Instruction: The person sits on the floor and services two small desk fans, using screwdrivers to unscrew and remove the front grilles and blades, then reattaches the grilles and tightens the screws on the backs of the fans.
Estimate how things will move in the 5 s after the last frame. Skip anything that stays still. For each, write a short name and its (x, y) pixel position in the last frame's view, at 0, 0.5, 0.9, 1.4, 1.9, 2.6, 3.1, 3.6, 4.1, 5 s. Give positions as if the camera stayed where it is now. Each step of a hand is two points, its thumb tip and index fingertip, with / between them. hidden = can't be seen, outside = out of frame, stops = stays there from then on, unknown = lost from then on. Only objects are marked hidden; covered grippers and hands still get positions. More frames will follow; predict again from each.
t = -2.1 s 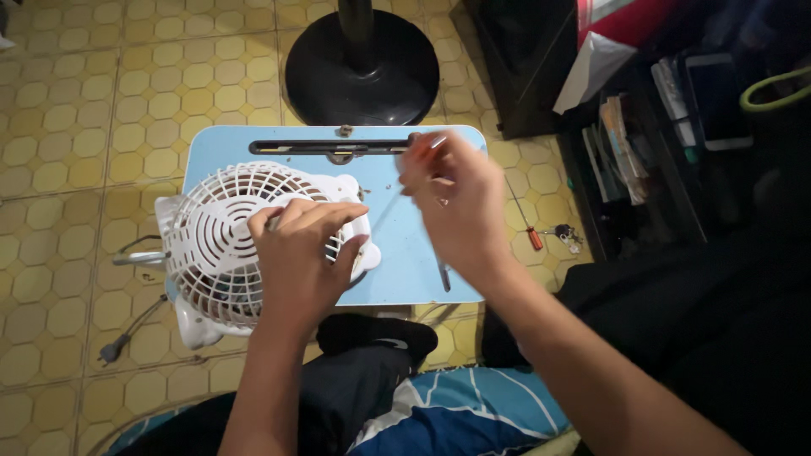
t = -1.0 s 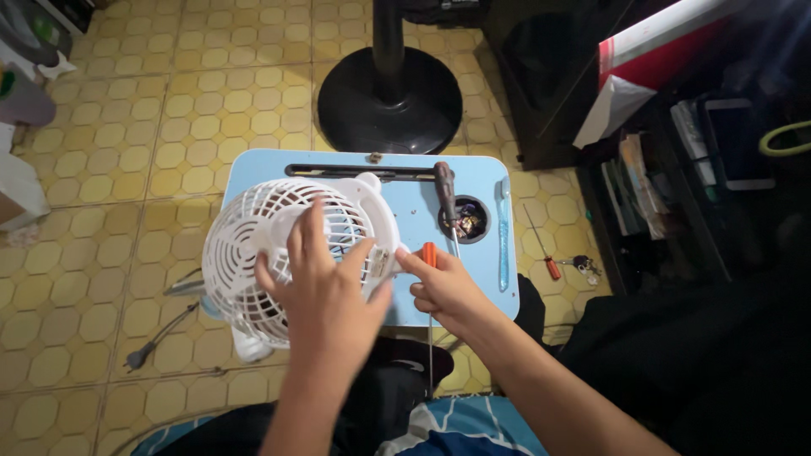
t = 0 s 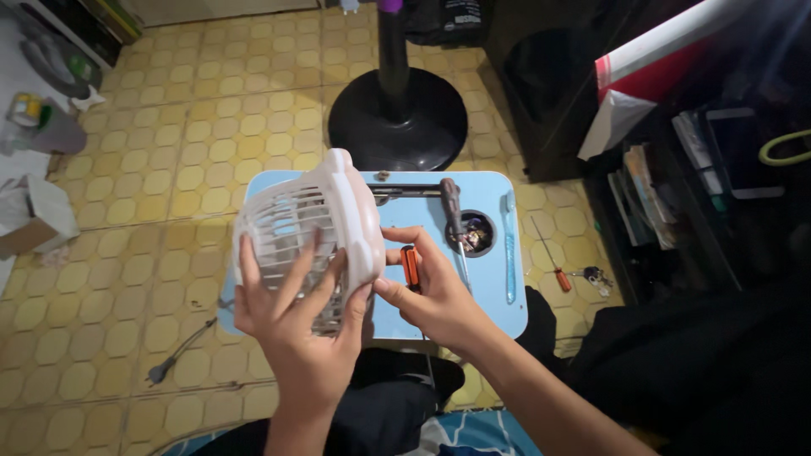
small white and pink desk fan: (308, 251) (325, 245) (316, 243) (272, 243) (294, 237) (367, 263) (349, 264) stops
long orange-handled screwdriver: (416, 294) (434, 291) (449, 277) (428, 228) (421, 226) (502, 234) (482, 261) (468, 240) (465, 255) (471, 250)
left hand: (369, 285)/(346, 254) (392, 278)/(368, 258) (389, 284)/(358, 270) (337, 279)/(297, 270) (352, 285)/(323, 268) (438, 321)/(440, 308) (411, 333)/(417, 312) (434, 340)/(440, 325) (436, 341)/(437, 333) (432, 343)/(435, 339)
right hand: (377, 282)/(380, 239) (395, 271)/(384, 236) (404, 263)/(391, 232) (426, 235)/(419, 223) (413, 228)/(416, 229) (481, 240)/(480, 243) (450, 266)/(456, 267) (445, 253)/(448, 242) (447, 261)/(442, 249) (445, 265)/(452, 258)

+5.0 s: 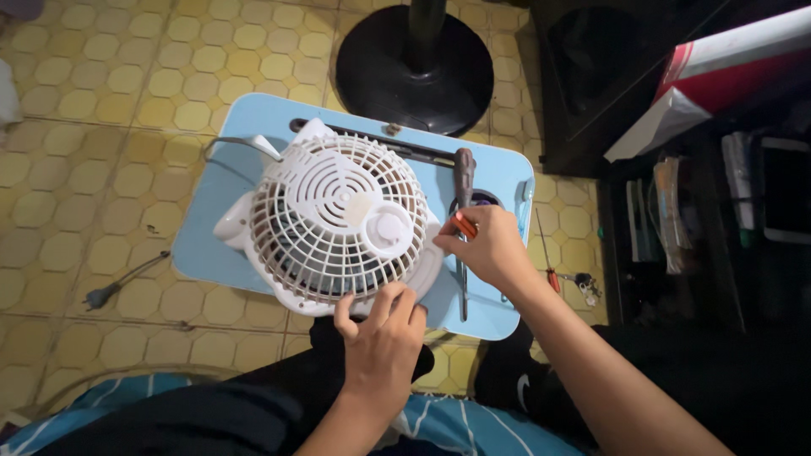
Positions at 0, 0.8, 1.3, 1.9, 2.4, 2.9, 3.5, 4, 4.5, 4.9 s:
long orange-handled screwdriver: (471, 233) (490, 174) (492, 188) (484, 193) (477, 203) (481, 201) (487, 197) (473, 206) (474, 195) (477, 200)
left hand: (410, 324)/(414, 321) (398, 352)/(417, 306) (390, 338)/(422, 286) (390, 352)/(418, 298) (393, 338)/(417, 299) (411, 335)/(418, 304) (452, 223)/(449, 213) (459, 234)/(451, 222) (452, 229)/(450, 220) (450, 230)/(452, 218)
right hand: (440, 243)/(449, 237) (476, 182)/(468, 179) (498, 174)/(495, 163) (489, 190)/(483, 171) (487, 205)/(475, 187) (486, 201)/(479, 190) (498, 202)/(481, 170) (465, 218)/(488, 191) (468, 213)/(479, 175) (465, 213)/(482, 186)

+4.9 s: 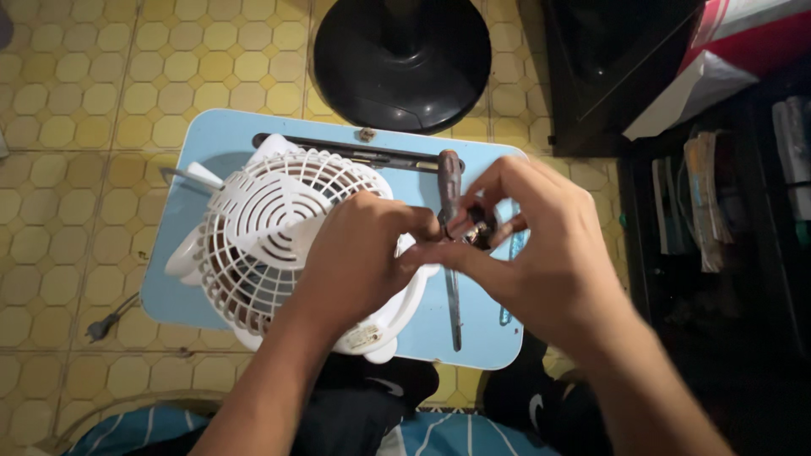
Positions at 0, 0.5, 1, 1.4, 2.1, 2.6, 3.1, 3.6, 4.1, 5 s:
left hand: (431, 256)/(433, 241) (442, 250)/(436, 240) (447, 248)/(437, 237) (448, 245)/(445, 234) (436, 249)/(434, 236) (449, 243)/(432, 233) (442, 244)/(437, 230) (439, 246)/(430, 233) (448, 244)/(440, 232) (448, 250)/(429, 235)
right hand: (438, 247)/(459, 210) (430, 236)/(477, 209) (439, 231)/(476, 215) (455, 221)/(469, 207) (439, 235)/(458, 202) (437, 242)/(447, 205) (435, 231)/(463, 196) (416, 230)/(451, 208) (435, 220)/(460, 202) (452, 224)/(447, 194)

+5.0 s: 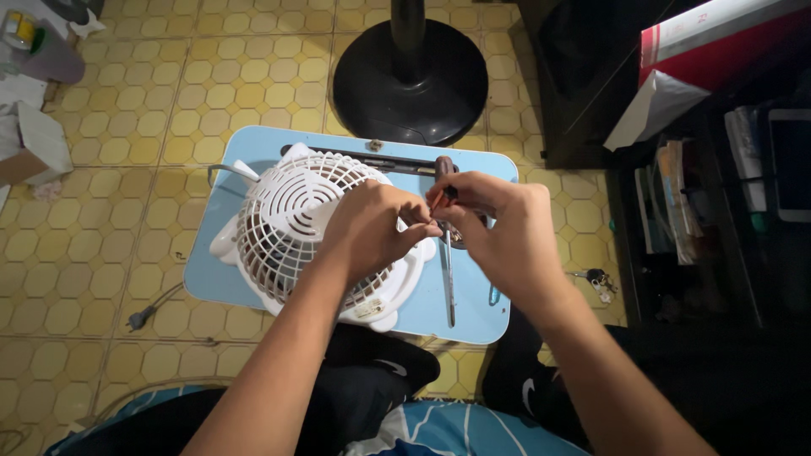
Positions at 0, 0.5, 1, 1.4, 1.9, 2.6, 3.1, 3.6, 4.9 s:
long orange-handled screwdriver: (436, 203) (437, 208) (435, 205) (454, 235) (437, 283) (445, 289) (432, 294) (435, 281) (410, 295)
left hand: (441, 236)/(425, 225) (443, 237)/(422, 225) (440, 239)/(425, 216) (379, 271)/(358, 212) (362, 290)/(322, 219) (381, 290)/(357, 227) (381, 294)/(357, 229) (388, 295)/(350, 249) (412, 308)/(410, 290)
right hand: (440, 209)/(436, 185) (433, 217)/(426, 184) (433, 209)/(427, 187) (474, 245)/(458, 226) (464, 288)/(455, 259) (471, 291)/(458, 266) (461, 297)/(438, 283) (424, 281)/(463, 282) (411, 320)/(398, 279)

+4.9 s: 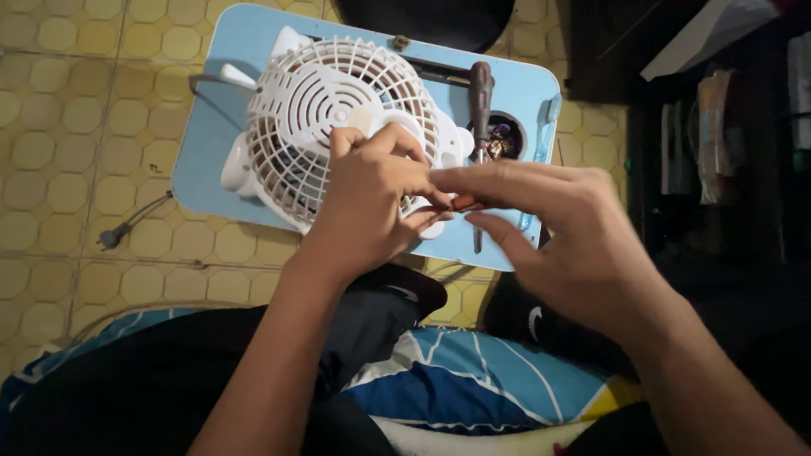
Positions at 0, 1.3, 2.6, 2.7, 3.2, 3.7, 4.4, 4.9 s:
small white and pink desk fan: (345, 137) (341, 139) (342, 135) (343, 139) (336, 132) (241, 83) (99, 117) (109, 125)
long orange-handled screwdriver: (456, 205) (457, 211) (517, 252) (491, 261) (457, 234) (385, 189) (78, 178) (39, 201)
left hand: (446, 223)/(447, 203) (456, 217)/(446, 203) (445, 194)/(441, 185) (435, 180)/(431, 168) (443, 176)/(464, 145) (233, 74)/(248, 23) outside (32, 184)/(21, 118)
right hand: (468, 228)/(457, 179) (436, 250)/(441, 189) (480, 230)/(469, 214) (456, 233)/(449, 221) (439, 184)/(435, 191) (320, 180)/(339, 114) (27, 187)/outside (22, 209)/outside

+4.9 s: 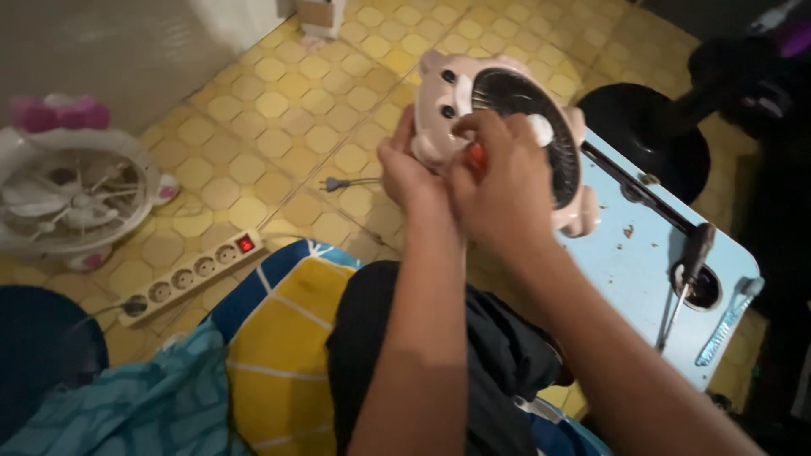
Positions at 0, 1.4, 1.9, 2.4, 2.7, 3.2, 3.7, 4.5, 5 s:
small white and pink desk fan: (501, 139) (551, 144) (628, 208) (660, 240) (649, 254) (576, 255) (576, 261) (626, 247) (626, 247)
long orange-handled screwdriver: (474, 162) (626, 145) (753, 261) (730, 340) (713, 365) (689, 381) (682, 384) (771, 391) (805, 381)
left hand: (384, 138)/(412, 101) (490, 110)/(543, 80) (706, 174)/(744, 160) (753, 237)/(772, 213) (719, 247)/(740, 225) (682, 251)/(693, 243) (679, 282)/(701, 256) (716, 325)/(720, 298) (691, 322)/(708, 319)
right hand: (459, 160)/(468, 122) (556, 144)/(606, 93) (730, 232)/(717, 212) (789, 303)/(747, 302) (744, 338)/(720, 341) (667, 351)/(633, 337) (646, 355)/(627, 362) (709, 362)/(713, 344) (732, 357)/(736, 357)

